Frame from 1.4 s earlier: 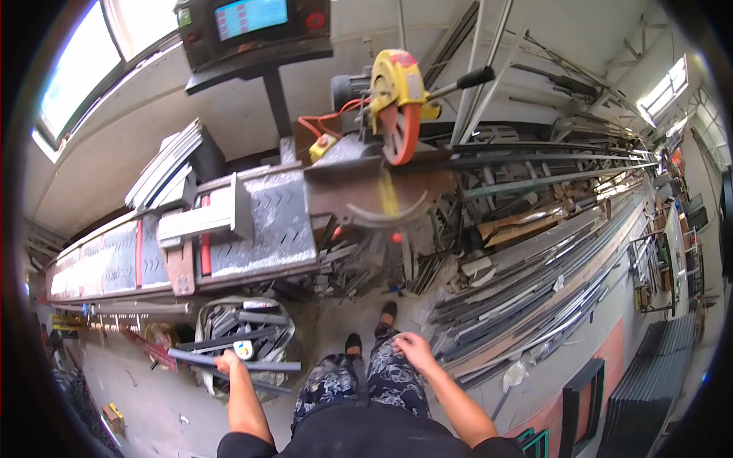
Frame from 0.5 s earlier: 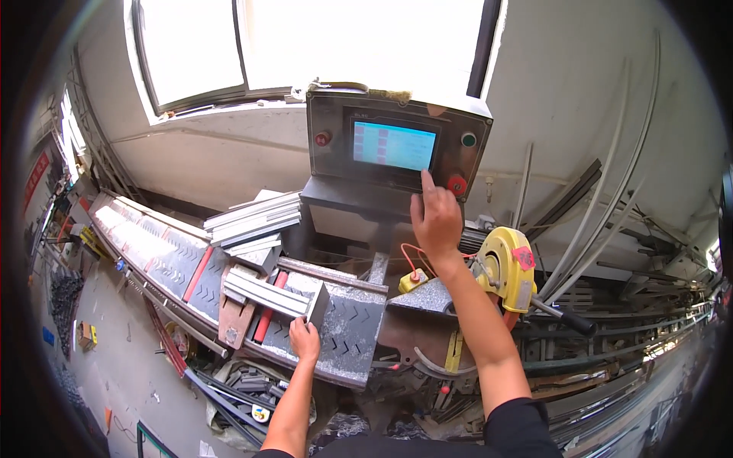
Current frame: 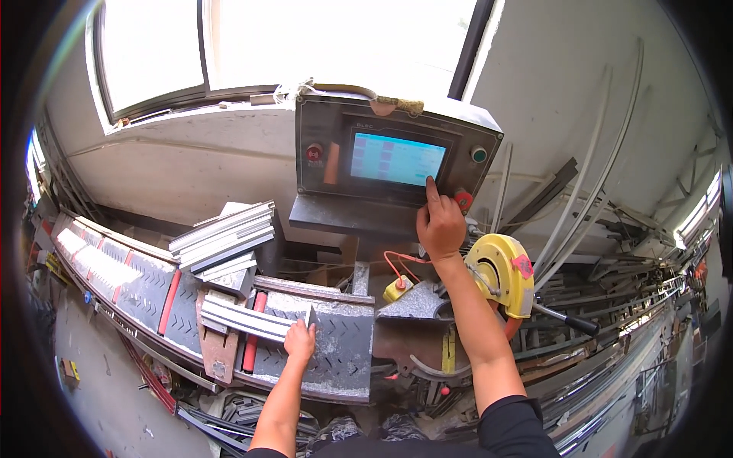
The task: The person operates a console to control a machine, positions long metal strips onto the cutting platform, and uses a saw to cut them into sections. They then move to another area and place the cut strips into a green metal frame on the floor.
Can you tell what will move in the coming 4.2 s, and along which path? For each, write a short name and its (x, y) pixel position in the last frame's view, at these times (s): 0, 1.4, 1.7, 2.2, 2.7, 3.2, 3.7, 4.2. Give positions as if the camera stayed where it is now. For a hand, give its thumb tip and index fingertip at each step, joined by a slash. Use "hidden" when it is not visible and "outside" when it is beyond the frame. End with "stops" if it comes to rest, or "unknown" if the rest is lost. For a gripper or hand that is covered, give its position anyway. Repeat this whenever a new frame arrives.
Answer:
right hand: (430, 204)/(430, 178) (385, 194)/(378, 176) (385, 194)/(379, 169) (390, 191)/(382, 163) (404, 199)/(396, 178) (406, 190)/(405, 167) (400, 197)/(393, 173) (400, 198)/(388, 178)

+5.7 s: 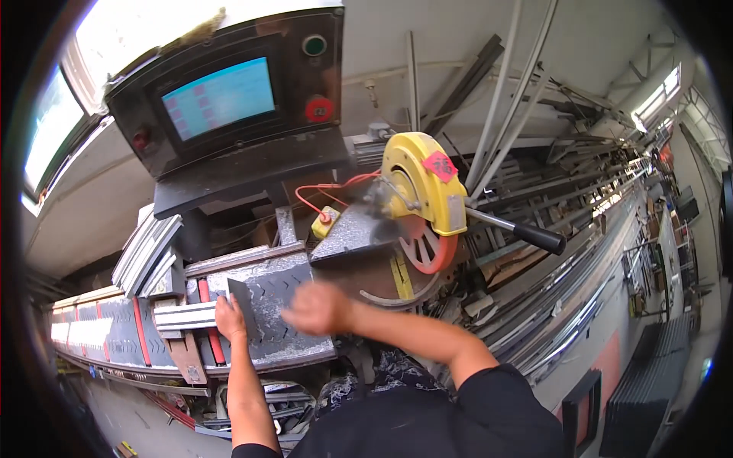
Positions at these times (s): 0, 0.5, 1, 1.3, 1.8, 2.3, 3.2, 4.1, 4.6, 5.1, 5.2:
long dark gray metal strip: hidden hidden hidden hidden (302, 291) (277, 298) (286, 300) (256, 298) (275, 285) stops
left hand: (232, 295)/(225, 301) (336, 367)/(332, 366) (350, 365)/(345, 364) (352, 367)/(350, 367) (329, 367)/(327, 368) (316, 297)/(307, 291) (260, 302)/(259, 303) (285, 291)/(284, 290) (273, 288)/(271, 283) (314, 278)/(314, 273) (315, 277)/(313, 271)
right hand: (303, 312)/(300, 304) (478, 270)/(481, 272) (479, 232)/(483, 228) (460, 269)/(460, 263) (304, 298)/(301, 291) (385, 318)/(386, 313) (357, 313)/(358, 313) (387, 262)/(384, 270) (374, 259)/(376, 265) (365, 263)/(365, 267) (355, 267)/(354, 267)

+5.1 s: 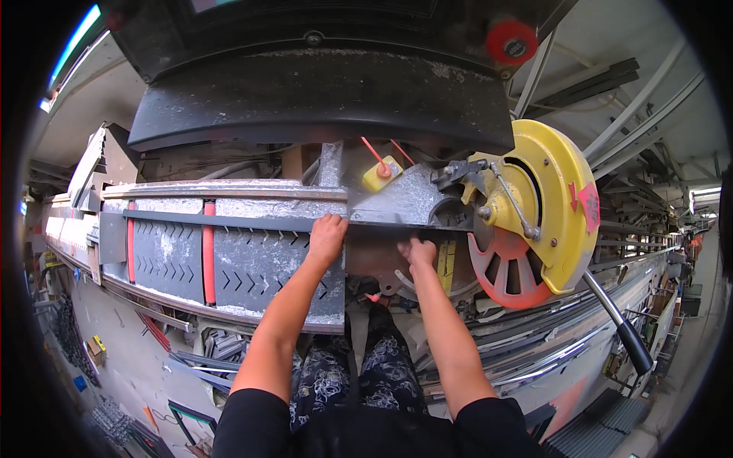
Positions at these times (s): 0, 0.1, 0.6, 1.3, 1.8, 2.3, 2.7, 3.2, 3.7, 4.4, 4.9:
yellow chop saw head: (541, 208) (541, 208) (535, 203) (478, 242) (468, 232) (464, 232) (548, 239) (537, 204) stops
long dark gray metal strip: (292, 224) (293, 223) (280, 217) (269, 219) (281, 204) (283, 204) (277, 248) (272, 302) (261, 311) (249, 305) (249, 305)
long dark gray metal strip: hidden hidden hidden hidden hidden hidden hidden hidden hidden (371, 249) (292, 224)
left hand: (343, 233)/(344, 228) (343, 233)/(344, 226) (342, 232)/(342, 224) (335, 235)/(337, 222) (326, 227)/(330, 211) (328, 225)/(331, 209) (333, 276)/(330, 267) (327, 322)/(328, 307) (337, 326)/(330, 312) (381, 263)/(381, 244) (271, 226)/(269, 224)
right hand: (407, 235)/(405, 238) (401, 244)/(398, 242) (602, 335)/(621, 304) (476, 361)/(486, 366) (463, 353)/(469, 356) (459, 346)/(467, 350) (575, 346)/(594, 354) (599, 254)/(589, 260) (531, 236)/(531, 233) (400, 256)/(398, 248) (407, 272)/(408, 268)

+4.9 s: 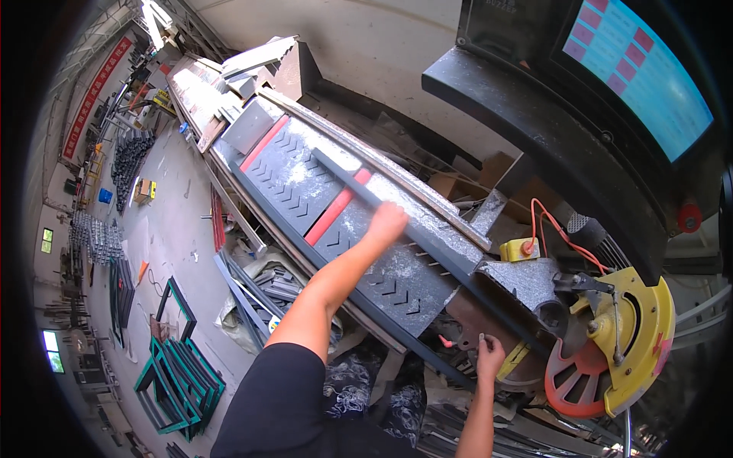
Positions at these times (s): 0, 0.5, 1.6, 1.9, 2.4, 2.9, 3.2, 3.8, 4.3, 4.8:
yellow chop saw head: (624, 341) (624, 341) (624, 341) (624, 341) (595, 358) (555, 350) (544, 341) (543, 329) (623, 365) (644, 363)
long dark gray metal strip: (424, 238) (396, 228) (402, 231) (400, 222) (397, 214) (397, 217) (384, 200) (396, 198) (366, 246) (340, 271)
left hand: (405, 227)/(405, 225) (376, 211)/(375, 210) (460, 274)/(466, 269) (460, 276)/(465, 269) (465, 276)/(468, 270) (455, 270)/(462, 266) (451, 264)/(455, 258) (453, 263)/(456, 253) (414, 306)/(414, 294) (398, 333)/(403, 317)
right hand: (483, 340)/(485, 337) (508, 317)/(497, 321) (502, 299)/(494, 303) unknown

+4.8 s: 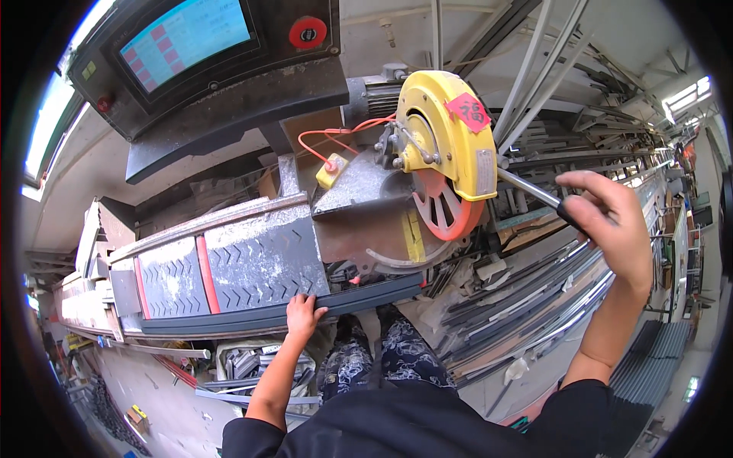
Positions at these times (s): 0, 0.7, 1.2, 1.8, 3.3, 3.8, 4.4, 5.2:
yellow chop saw head: (447, 137) (450, 141) (450, 141) (450, 141) (450, 141) (450, 141) (440, 188) (411, 195)
long dark gray metal strip: (273, 314) (281, 315) (300, 308) stops
long dark gray metal strip: hidden hidden (392, 233) (277, 238) (262, 241) (260, 237) (257, 239) (262, 234)
left hand: (323, 309)/(314, 297) (330, 312)/(320, 297) (351, 279)/(343, 264) (317, 232)/(314, 224) (306, 241)/(301, 224) (309, 230)/(309, 226) (311, 233)/(307, 226) (300, 231)/(300, 217)
right hand: (570, 203)/(567, 190) (486, 174)/(488, 171) (435, 222)/(435, 219) (375, 276)/(374, 269) (374, 216)/(371, 224) (482, 233)/(486, 217) (495, 310)/(513, 306) (457, 315)/(466, 314)

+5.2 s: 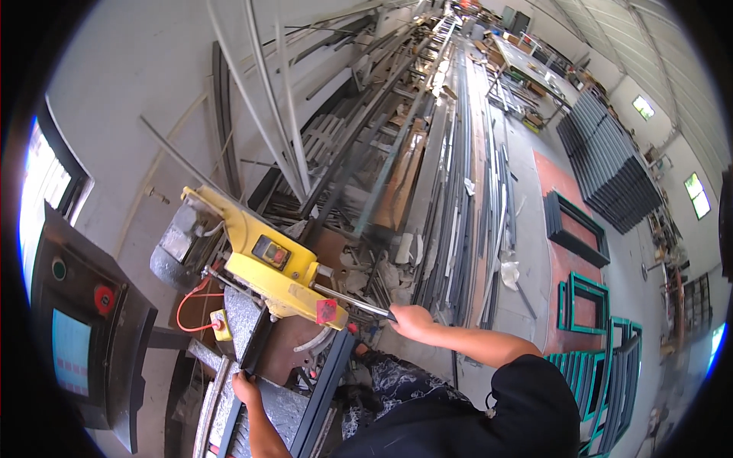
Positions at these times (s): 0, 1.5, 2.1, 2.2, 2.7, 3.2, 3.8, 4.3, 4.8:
yellow chop saw head: (281, 284) (234, 248) (234, 250) (234, 248) (243, 254) (305, 261) (312, 254) (313, 257) (308, 251)
long dark gray metal strip: (237, 406) (256, 419) (240, 408) (240, 407) (239, 407) (237, 409) stops
left hand: (253, 380)/(243, 372) (277, 387)/(271, 385) (257, 378)/(253, 378) (259, 379)/(253, 378) (258, 377)/(250, 375) (254, 375)/(251, 375) (253, 374)/(251, 372) stops
right hand: (392, 323)/(397, 315) (287, 229)/(304, 203) (281, 233)/(299, 209) (282, 232)/(299, 207) (316, 244)/(333, 222) (406, 309)/(412, 301) (409, 306)/(415, 299) (402, 310)/(408, 304) (407, 305)/(415, 297)

